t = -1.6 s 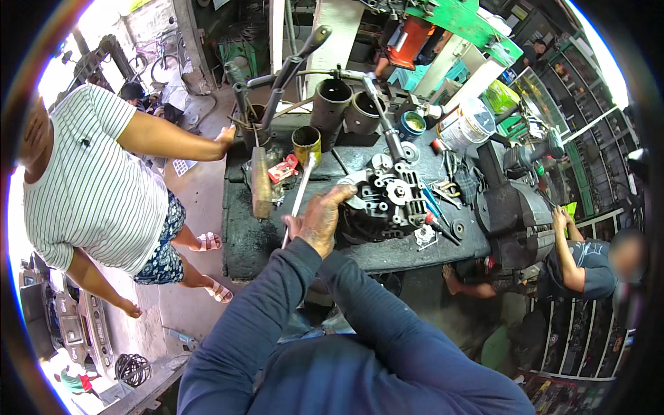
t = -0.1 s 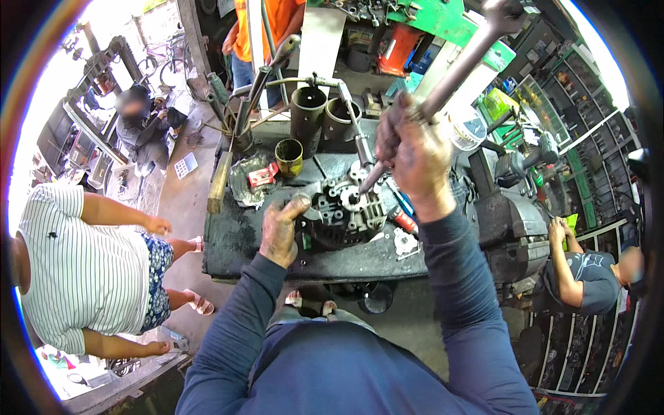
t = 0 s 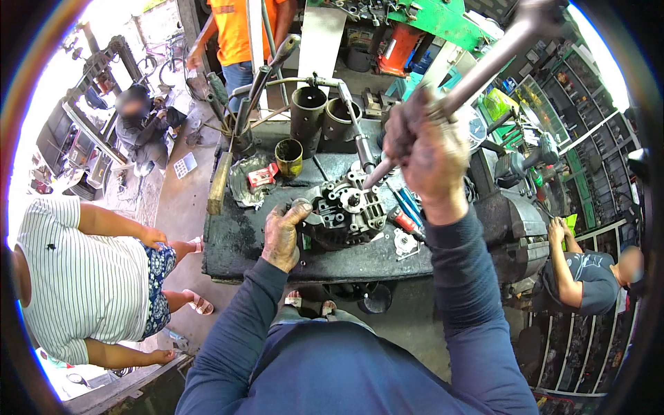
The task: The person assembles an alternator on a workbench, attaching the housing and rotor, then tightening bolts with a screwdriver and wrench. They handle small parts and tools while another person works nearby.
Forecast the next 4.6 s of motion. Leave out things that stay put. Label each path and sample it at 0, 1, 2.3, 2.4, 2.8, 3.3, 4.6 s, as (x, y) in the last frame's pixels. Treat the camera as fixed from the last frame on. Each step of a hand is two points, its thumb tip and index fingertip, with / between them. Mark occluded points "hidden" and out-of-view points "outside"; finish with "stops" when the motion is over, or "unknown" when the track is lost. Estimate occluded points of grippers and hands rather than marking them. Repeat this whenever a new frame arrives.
alternator with pulley: (342, 211) (328, 213) (334, 212) (331, 210) (341, 221) (350, 202) (345, 216)
long steel socket wrench: (454, 98) (414, 188) (432, 202) stops
left hand: (305, 204)/(306, 198) (268, 257)/(260, 245) (287, 202)/(298, 199) (286, 199)/(297, 197) (300, 232)/(291, 196) (318, 257)/(335, 233) (297, 261)/(308, 236)
right hand: (427, 82)/(408, 122) (429, 210)/(433, 205) (369, 208)/(362, 215) (369, 209)/(362, 217) (380, 193)/(367, 202) (402, 147)/(365, 156) (370, 199)/(375, 188)

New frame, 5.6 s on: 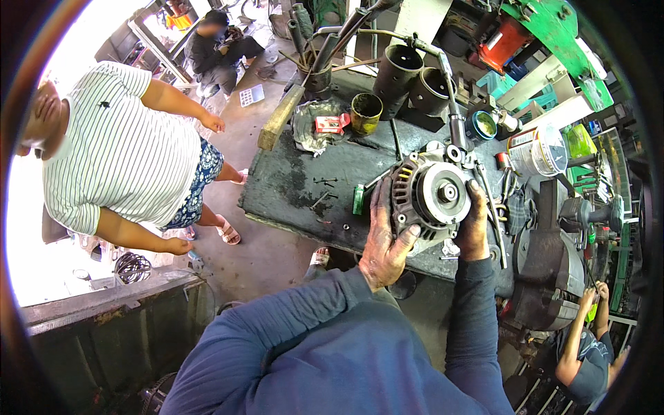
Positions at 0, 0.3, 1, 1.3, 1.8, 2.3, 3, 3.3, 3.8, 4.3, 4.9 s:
small dark screw: hidden hidden hidden (411, 268) (531, 245) (467, 238) (455, 231) hidden hidden hidden hidden
small dark screw: hidden hidden hidden hidden hidden hidden hidden (306, 214) (318, 204) (384, 238) (404, 222)
left hand: (418, 231)/(389, 181) (324, 192)/(318, 179) (329, 255)/(328, 246) (401, 275)/(402, 259) (428, 226)/(427, 158) (428, 233)/(413, 156) (306, 212)/(301, 196) (308, 220)/(303, 208) (318, 216)/(311, 209) (368, 261)/(374, 240) (400, 223)/(397, 212)
right hand: (473, 184)/(448, 175) (475, 216)/(460, 207) (394, 292)/(394, 284) (419, 281)/(424, 267) (525, 248)/(529, 249) (468, 241)/(482, 231) (453, 242)/(461, 230) (461, 241)/(465, 234) (474, 262)/(478, 257) (436, 268)/(441, 249) (438, 255)/(447, 252)

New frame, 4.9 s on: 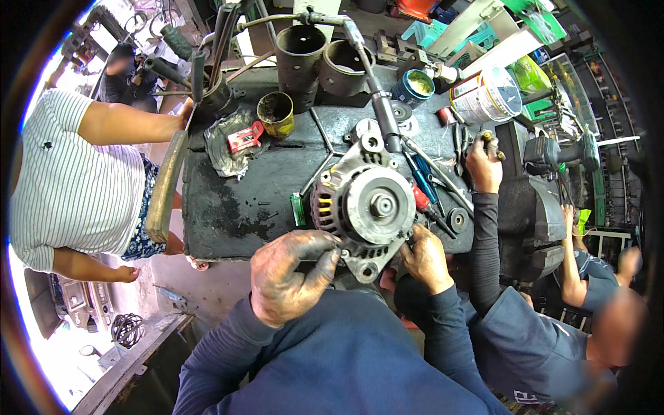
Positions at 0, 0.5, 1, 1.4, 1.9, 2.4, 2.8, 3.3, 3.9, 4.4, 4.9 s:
left hand: (336, 252)/(327, 244) (327, 258)/(336, 233) (289, 227)/(279, 213) (266, 212)/(258, 202) (302, 171)/(299, 163) (308, 190)/(313, 184) (275, 187)/(271, 178) (284, 204)/(272, 189) (283, 241)/(279, 229) (274, 258)/(267, 242) (294, 226)/(291, 209)
right hand: (399, 242)/(408, 235) (410, 224)/(415, 215) (359, 260)/(357, 248) (420, 258)/(426, 245) (406, 292)/(413, 286) (402, 293)/(407, 278) (408, 270)/(411, 263) (430, 110)/(429, 101) outside unknown

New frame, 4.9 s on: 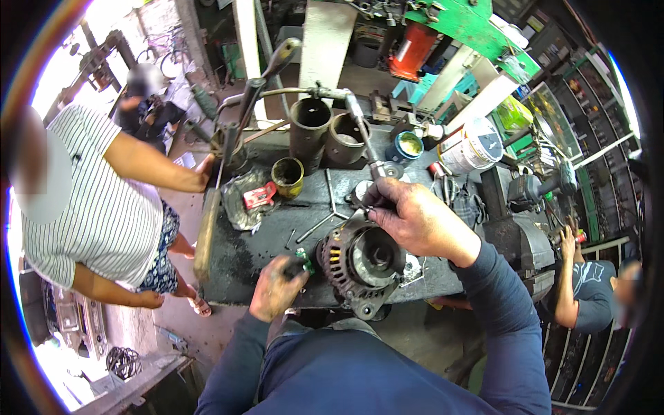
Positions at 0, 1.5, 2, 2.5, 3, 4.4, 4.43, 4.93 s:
alternator with pulley: (363, 261) (373, 260) (368, 263) (378, 263) (421, 257) (360, 258) (356, 256) (366, 255)
left hand: (305, 276)/(301, 262) (331, 245)/(334, 231) (334, 236)/(339, 229) (370, 295)/(346, 227) (359, 294)/(322, 223) (287, 295)/(286, 279) (285, 294)/(285, 280) (271, 284)/(275, 276)
right hand: (373, 212)/(374, 206) (384, 171)/(388, 166) (376, 164)/(384, 152) (459, 200)/(465, 198) (443, 235)/(443, 233) (444, 269)/(443, 270) (445, 269)/(444, 270) (456, 316)/(459, 309)

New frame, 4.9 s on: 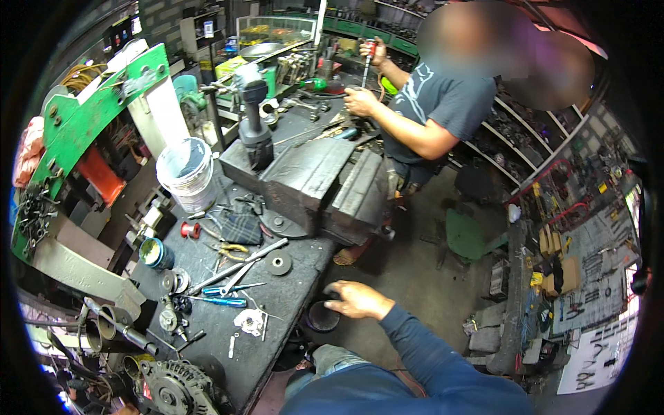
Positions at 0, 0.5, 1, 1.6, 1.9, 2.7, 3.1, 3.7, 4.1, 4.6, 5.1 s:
claw hammer with blue grip: (337, 137) (337, 137) (337, 137) (321, 135) (313, 91) (174, 288) outside outside outside outside (151, 408)
left hand: outside/(209, 414) (201, 414)/(198, 405) outside/(222, 412) (224, 408)/(220, 402) outside/(213, 409) (205, 404)/(191, 394) (205, 399)/(190, 388) (210, 397)/(192, 388) (207, 396)/(192, 387) (203, 396)/(190, 383) (209, 395)/(186, 383)
right hand: (328, 304)/(330, 291) (377, 151)/(377, 150) (311, 155)/(306, 146) (290, 171)/(284, 164) (290, 128)/(280, 119) (233, 198)/(210, 189) (157, 372)/(153, 360) (149, 384)/(145, 366) (161, 377)/(160, 361) (143, 373)/(140, 349) (161, 365)/(156, 346)

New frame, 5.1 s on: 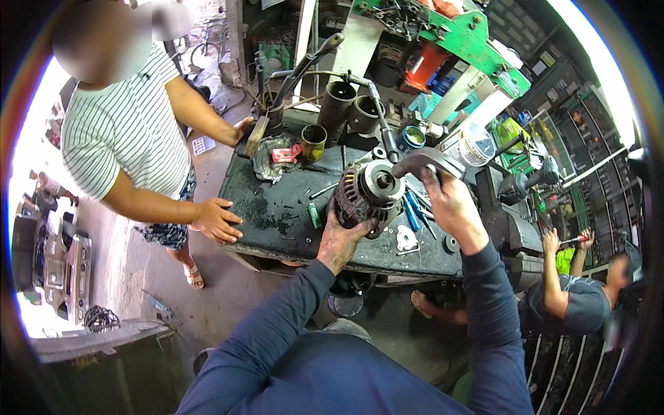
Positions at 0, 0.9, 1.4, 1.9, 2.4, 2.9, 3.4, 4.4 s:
alternator with pulley: (371, 192) (384, 182) (384, 182) (384, 182) (384, 182) (367, 213) (367, 213) (380, 192)
claw hammer with blue grip: (428, 168) (446, 236) (451, 226) stops
dark blue-handled screwdriver: (417, 207) (417, 207) (417, 207) (408, 201) (473, 176) (460, 179) (455, 174) (454, 178)
left hand: (370, 221)/(348, 196) (347, 224)/(341, 212) (345, 224)/(335, 216) (348, 223)/(342, 199) (404, 207)/(416, 187) (410, 206)/(409, 198) (413, 207)/(411, 194) (433, 171)/(436, 178)
right hand: (428, 174)/(426, 167) (432, 220)/(440, 212) (410, 218)/(416, 213) (407, 194)/(409, 186) (488, 176)/(492, 147) (465, 178)/(465, 153) (447, 156)/(459, 138) (450, 167)/(463, 145)

